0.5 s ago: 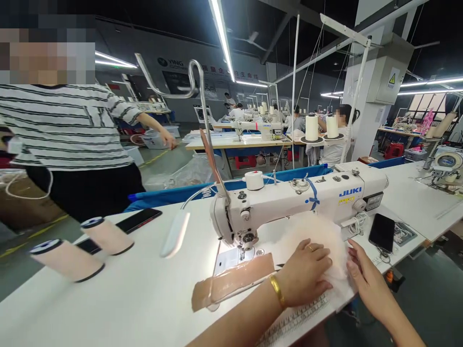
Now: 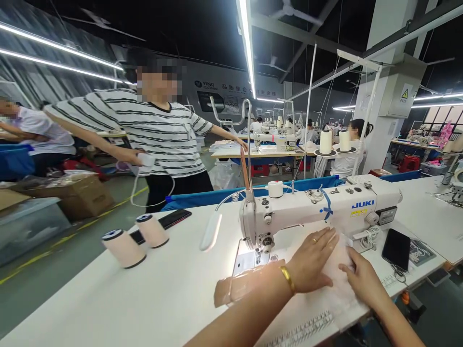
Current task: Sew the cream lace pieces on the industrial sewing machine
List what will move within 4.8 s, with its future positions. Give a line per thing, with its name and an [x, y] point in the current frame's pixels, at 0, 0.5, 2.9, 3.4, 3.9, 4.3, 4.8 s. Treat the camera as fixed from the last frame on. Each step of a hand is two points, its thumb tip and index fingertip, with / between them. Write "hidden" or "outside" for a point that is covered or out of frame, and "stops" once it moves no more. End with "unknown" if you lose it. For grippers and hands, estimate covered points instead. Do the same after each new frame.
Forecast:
bundle of cream lace pieces: [336, 262] [340, 264] [323, 245] [317, 252] stops
single sheer cream lace piece: hidden hidden hidden hidden [289, 323] [268, 329] [226, 343]
right hand: [343, 263]/[339, 248] [349, 264]/[347, 248] [354, 266]/[349, 262] [327, 276]/[322, 271] [331, 262]/[328, 268] [291, 334]/[279, 331] [277, 307]/[274, 292]

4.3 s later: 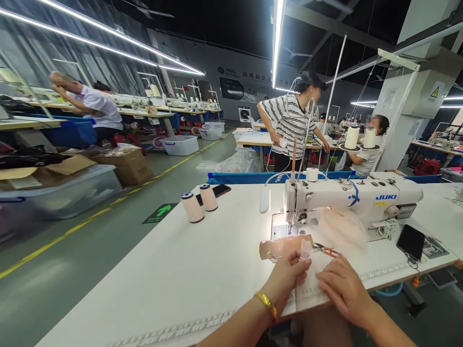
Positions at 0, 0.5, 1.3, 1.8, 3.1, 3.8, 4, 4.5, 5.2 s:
single sheer cream lace piece: [305, 275] [279, 276] [278, 269] [284, 251] [290, 263] stops
left hand: [317, 258]/[308, 260] [285, 270]/[279, 276] [288, 264]/[281, 262] [288, 252]/[281, 252] [289, 242]/[285, 249] [288, 247]/[284, 255] [289, 244]/[285, 256] [291, 244]/[284, 251] [292, 244]/[287, 252]
right hand: [323, 281]/[314, 278] [311, 262]/[306, 253] [296, 273]/[300, 274] [282, 259]/[288, 254] [290, 244]/[294, 250] [289, 242]/[290, 244] [289, 243]/[291, 245] [290, 242]/[291, 249] [292, 243]/[296, 249]

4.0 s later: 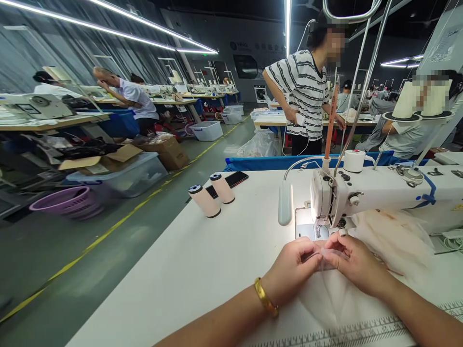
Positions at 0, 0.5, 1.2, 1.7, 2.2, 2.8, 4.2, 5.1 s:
single sheer cream lace piece: [329, 281] [328, 285] [329, 287] [325, 285] [325, 276] [324, 272] [325, 267] [318, 251]
left hand: [323, 256]/[318, 270] [327, 256]/[317, 263] [329, 258]/[322, 265] [314, 250]/[316, 256] [317, 256]/[318, 265] [315, 253]/[321, 252] [315, 254]/[323, 250] [307, 250]/[312, 250]
right hand: [323, 253]/[325, 255] [325, 253]/[327, 262] [328, 255]/[333, 263] [325, 246]/[327, 252] [327, 246]/[322, 251] [333, 243]/[320, 243] [335, 244]/[323, 245] unknown

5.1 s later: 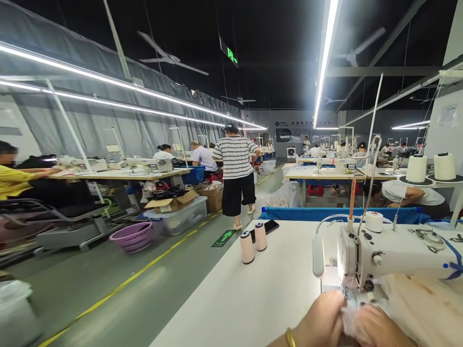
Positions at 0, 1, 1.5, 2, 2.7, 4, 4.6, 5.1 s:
single sheer cream lace piece: [349, 321] [358, 305] [362, 338] [360, 332] [358, 326] [353, 316] [354, 314] [351, 304]
left hand: [337, 318]/[342, 318] [351, 323]/[349, 331] [353, 339]/outside [346, 338]/outside [348, 320]/[354, 331] [345, 320]/[350, 332] [342, 318]/[349, 326] [341, 302]/[345, 316]

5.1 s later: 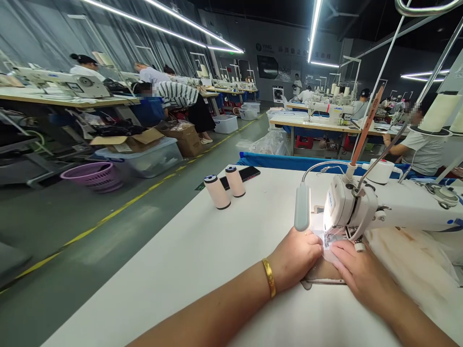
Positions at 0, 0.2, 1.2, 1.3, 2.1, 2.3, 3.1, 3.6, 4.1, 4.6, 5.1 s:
single sheer cream lace piece: [329, 249] [329, 247] [322, 253] [327, 262] [333, 269] [332, 268] [330, 266] [330, 263] [328, 260] [327, 244] [326, 243]
left hand: [320, 248]/[321, 257] [320, 248]/[322, 256] [323, 266]/[309, 259] [328, 286]/[312, 271] [324, 274]/[324, 272] [325, 272]/[328, 272] [322, 267]/[324, 274] [322, 264]/[323, 271] [318, 268]/[325, 277] [318, 254]/[321, 261] [318, 252]/[323, 247]
right hand: [339, 259]/[329, 255] [339, 259]/[327, 252] [341, 264]/[328, 253] [340, 267]/[327, 253] [344, 270]/[330, 273] [343, 270]/[331, 276] [345, 270]/[330, 274] [344, 267]/[331, 272] [342, 272]/[328, 277] [341, 260]/[325, 256] [338, 257]/[328, 243]

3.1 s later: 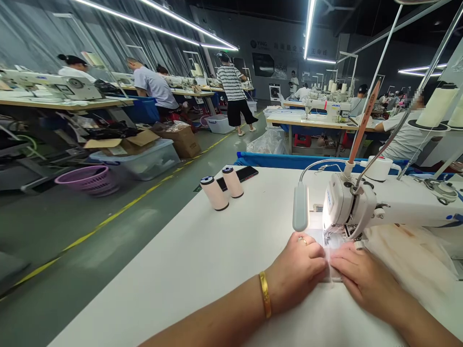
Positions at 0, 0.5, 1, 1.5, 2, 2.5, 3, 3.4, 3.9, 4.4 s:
single sheer cream lace piece: [331, 264] [330, 261] [328, 258] [327, 243] [326, 242] [318, 302] [310, 272] [315, 268] [324, 269] [328, 267]
left hand: [323, 265]/[324, 272] [322, 263]/[323, 269] [318, 266]/[326, 275] [318, 252]/[322, 260] [318, 250]/[323, 245] [311, 274]/[304, 283] [301, 252]/[298, 254] [304, 249]/[300, 258] [311, 255]/[314, 264] [324, 257]/[333, 252]
right hand: [345, 268]/[330, 272] [344, 265]/[332, 270] [342, 270]/[329, 275] [341, 258]/[325, 255] [338, 255]/[327, 241] [330, 276]/[311, 269] [333, 300]/[313, 302] [330, 304]/[323, 306] [331, 266]/[330, 256] [334, 263]/[342, 281]

